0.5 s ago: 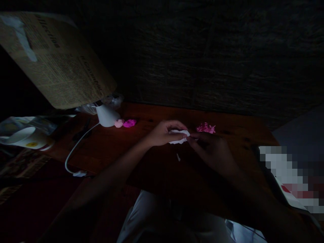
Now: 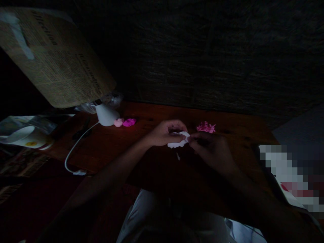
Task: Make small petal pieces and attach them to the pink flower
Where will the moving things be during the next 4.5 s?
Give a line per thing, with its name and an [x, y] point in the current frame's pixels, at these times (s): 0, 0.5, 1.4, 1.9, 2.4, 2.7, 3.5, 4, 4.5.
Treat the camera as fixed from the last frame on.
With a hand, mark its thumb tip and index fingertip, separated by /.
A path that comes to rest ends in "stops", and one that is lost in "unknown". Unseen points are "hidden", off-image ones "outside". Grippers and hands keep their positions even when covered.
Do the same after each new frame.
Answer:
flattened white clay lump: [178, 139] [177, 139] [171, 134] [167, 131] stops
small white clay petal: hidden hidden [190, 130] [187, 133] [192, 134] [191, 133] [187, 131] [187, 133] [195, 138]
left hand: [187, 140]/[186, 134] [184, 136]/[182, 130] [182, 126]/[185, 124] [187, 138]/[189, 133] [178, 122]/[178, 123] [170, 125]/[172, 126] [187, 133]/[186, 131] [185, 135]/[186, 134] [189, 140]/[187, 138]
right hand: [189, 140]/[186, 140] [188, 138]/[189, 144] [191, 132]/[188, 134] [188, 136]/[185, 138] [192, 134]/[190, 137] [190, 135]/[187, 132] [189, 134]/[187, 135] [188, 135]/[186, 135] [189, 140]/[187, 140]

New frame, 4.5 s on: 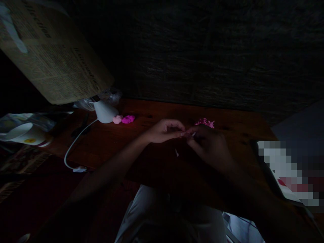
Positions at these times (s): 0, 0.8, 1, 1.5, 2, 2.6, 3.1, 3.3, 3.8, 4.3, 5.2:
small white clay petal: [193, 134] [188, 130] [187, 131] hidden hidden hidden hidden hidden hidden [187, 127] [189, 125]
left hand: [187, 136]/[185, 134] [187, 132]/[185, 130] [186, 131]/[185, 129] [171, 118]/[171, 116] [167, 125]/[167, 128] [184, 126]/[184, 122] [188, 132]/[191, 128] [189, 134]/[193, 129] [191, 131]/[191, 129] [191, 130]/[187, 130] [191, 132]/[192, 127]
right hand: [187, 136]/[185, 136] [188, 133]/[186, 131] [188, 133]/[185, 131] [186, 141]/[185, 140] [193, 125]/[187, 125] [187, 132]/[188, 134] [188, 130]/[185, 132] [189, 130]/[187, 134] [190, 129]/[190, 134] [188, 130]/[191, 137] [191, 127]/[188, 134]

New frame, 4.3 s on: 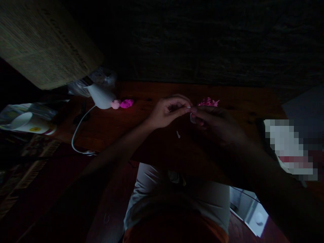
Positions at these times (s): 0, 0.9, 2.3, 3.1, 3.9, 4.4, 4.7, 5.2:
small white clay petal: [189, 107] [190, 106] hidden hidden [195, 103] [194, 106] stops
left hand: [192, 111]/[189, 112] [192, 113]/[194, 108] [192, 115]/[192, 115] [190, 109]/[191, 110] [191, 107]/[192, 106] [194, 112]/[194, 108] [193, 109]/[194, 107] [190, 105]/[191, 106]
right hand: [190, 110]/[193, 119] [192, 107]/[190, 116] [192, 111]/[191, 112] [195, 110]/[191, 112] [195, 107]/[196, 103] [194, 109]/[197, 107] [194, 109]/[196, 103] [196, 108]/[200, 109]

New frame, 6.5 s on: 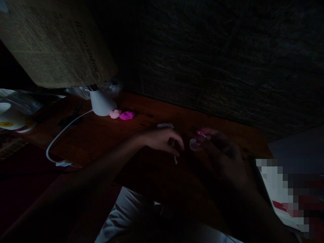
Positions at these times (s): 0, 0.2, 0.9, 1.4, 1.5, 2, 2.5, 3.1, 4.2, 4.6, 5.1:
small rolled white clay bud: [176, 160] [176, 160] [187, 144] [190, 132] [190, 133] stops
left hand: [178, 158]/[183, 154] [172, 164]/[179, 161] [186, 148]/[188, 144] [192, 139]/[191, 134] [192, 140]/[191, 135] [193, 140]/[191, 135] [195, 140]/[192, 134] [195, 138]/[193, 134] [195, 137]/[194, 132] stops
right hand: [199, 137]/[200, 131] [197, 139]/[198, 133] [201, 136]/[201, 134] [203, 134]/[203, 129] [203, 134]/[204, 130] [200, 138]/[203, 137] [202, 137]/[203, 134] [201, 136]/[203, 129] [200, 135]/[200, 132] [200, 138]/[203, 130] [201, 136]/[202, 130]

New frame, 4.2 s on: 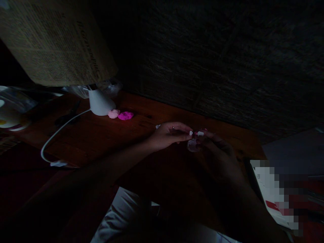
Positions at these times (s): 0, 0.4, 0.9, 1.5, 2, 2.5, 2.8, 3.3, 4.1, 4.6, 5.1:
small white clay petal: [200, 134] [200, 135] [199, 134] [197, 139] [201, 135] [199, 134] [202, 136] [200, 136] [196, 135] [195, 137] [197, 135]

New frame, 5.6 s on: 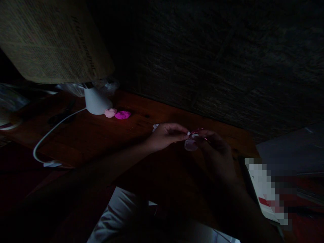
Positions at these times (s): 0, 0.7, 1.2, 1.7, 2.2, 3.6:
right hand: [196, 138]/[198, 134] [193, 138]/[198, 131] [192, 138]/[193, 133] [195, 135]/[192, 135] [192, 137]/[189, 139] [195, 137]/[196, 134]

